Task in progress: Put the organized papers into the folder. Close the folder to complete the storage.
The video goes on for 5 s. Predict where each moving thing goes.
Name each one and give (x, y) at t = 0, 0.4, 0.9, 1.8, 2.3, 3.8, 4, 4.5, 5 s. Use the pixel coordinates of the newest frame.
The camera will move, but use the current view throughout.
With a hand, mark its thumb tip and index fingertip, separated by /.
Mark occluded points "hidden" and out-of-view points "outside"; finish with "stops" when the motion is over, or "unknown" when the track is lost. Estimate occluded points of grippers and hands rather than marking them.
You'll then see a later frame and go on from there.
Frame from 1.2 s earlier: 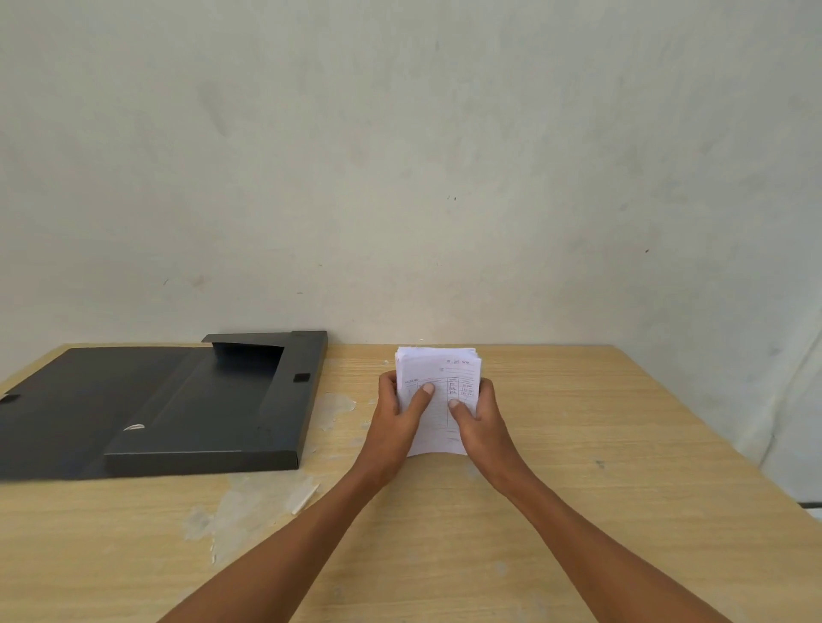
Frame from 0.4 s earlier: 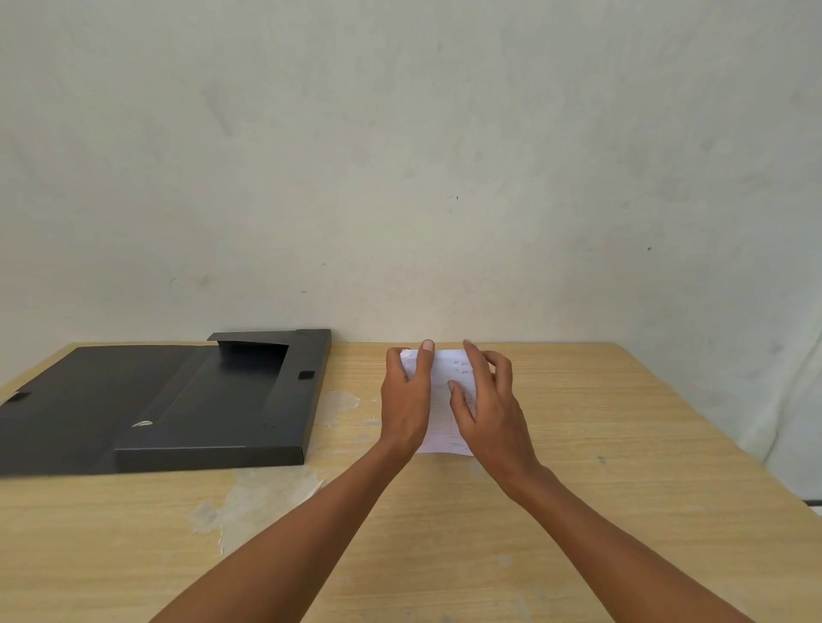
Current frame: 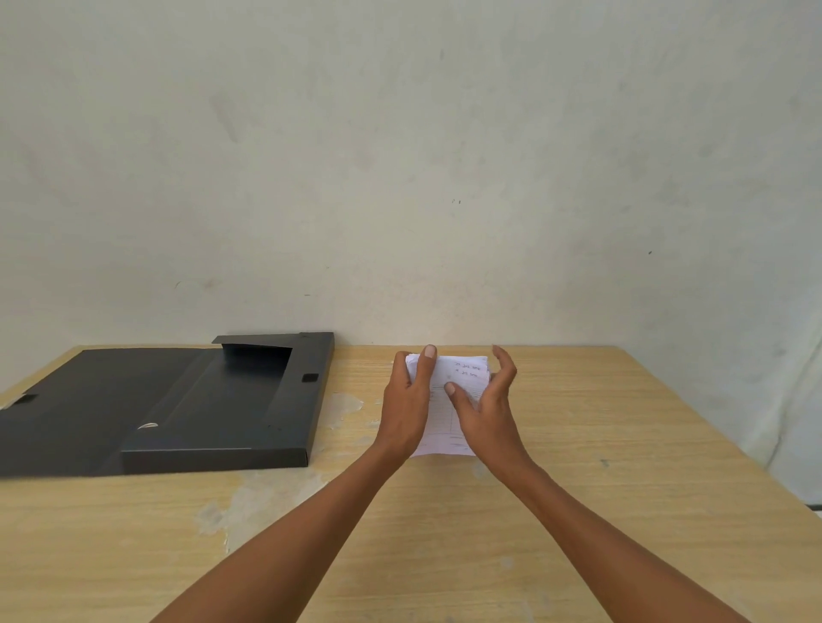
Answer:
stack of white papers: (444, 403) (449, 389) (432, 390) (365, 389) (247, 380) (253, 386) stops
left hand: (429, 347)/(433, 364) (437, 358)/(430, 351) (420, 385)/(411, 375) (329, 363)/(323, 366) (220, 372)/(218, 370) (159, 384)/(153, 382) (53, 420)/(41, 421) (7, 429)/outside outside
right hand: (451, 383)/(488, 349) (456, 368)/(466, 361) (442, 392)/(437, 377) (390, 387)/(383, 381) (295, 368)/(297, 375) (246, 398)/(259, 370) (181, 424)/(211, 394) (175, 425)/(212, 401) (173, 424)/(215, 396)

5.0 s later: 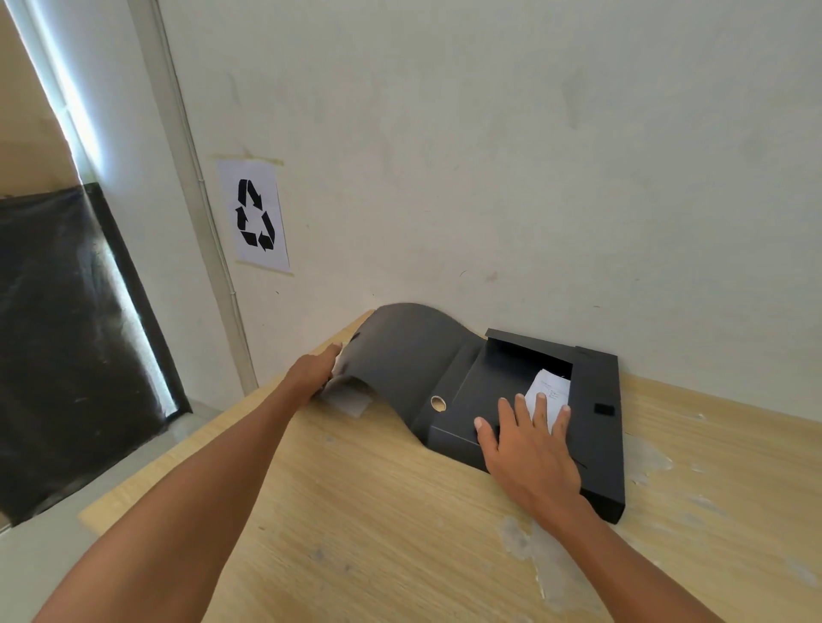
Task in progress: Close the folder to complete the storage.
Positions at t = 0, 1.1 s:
black box folder: (496, 401) (532, 407)
left hand: (339, 343)/(335, 375) (599, 469)/(587, 447)
right hand: (480, 420)/(501, 397) (616, 474)/(607, 440)

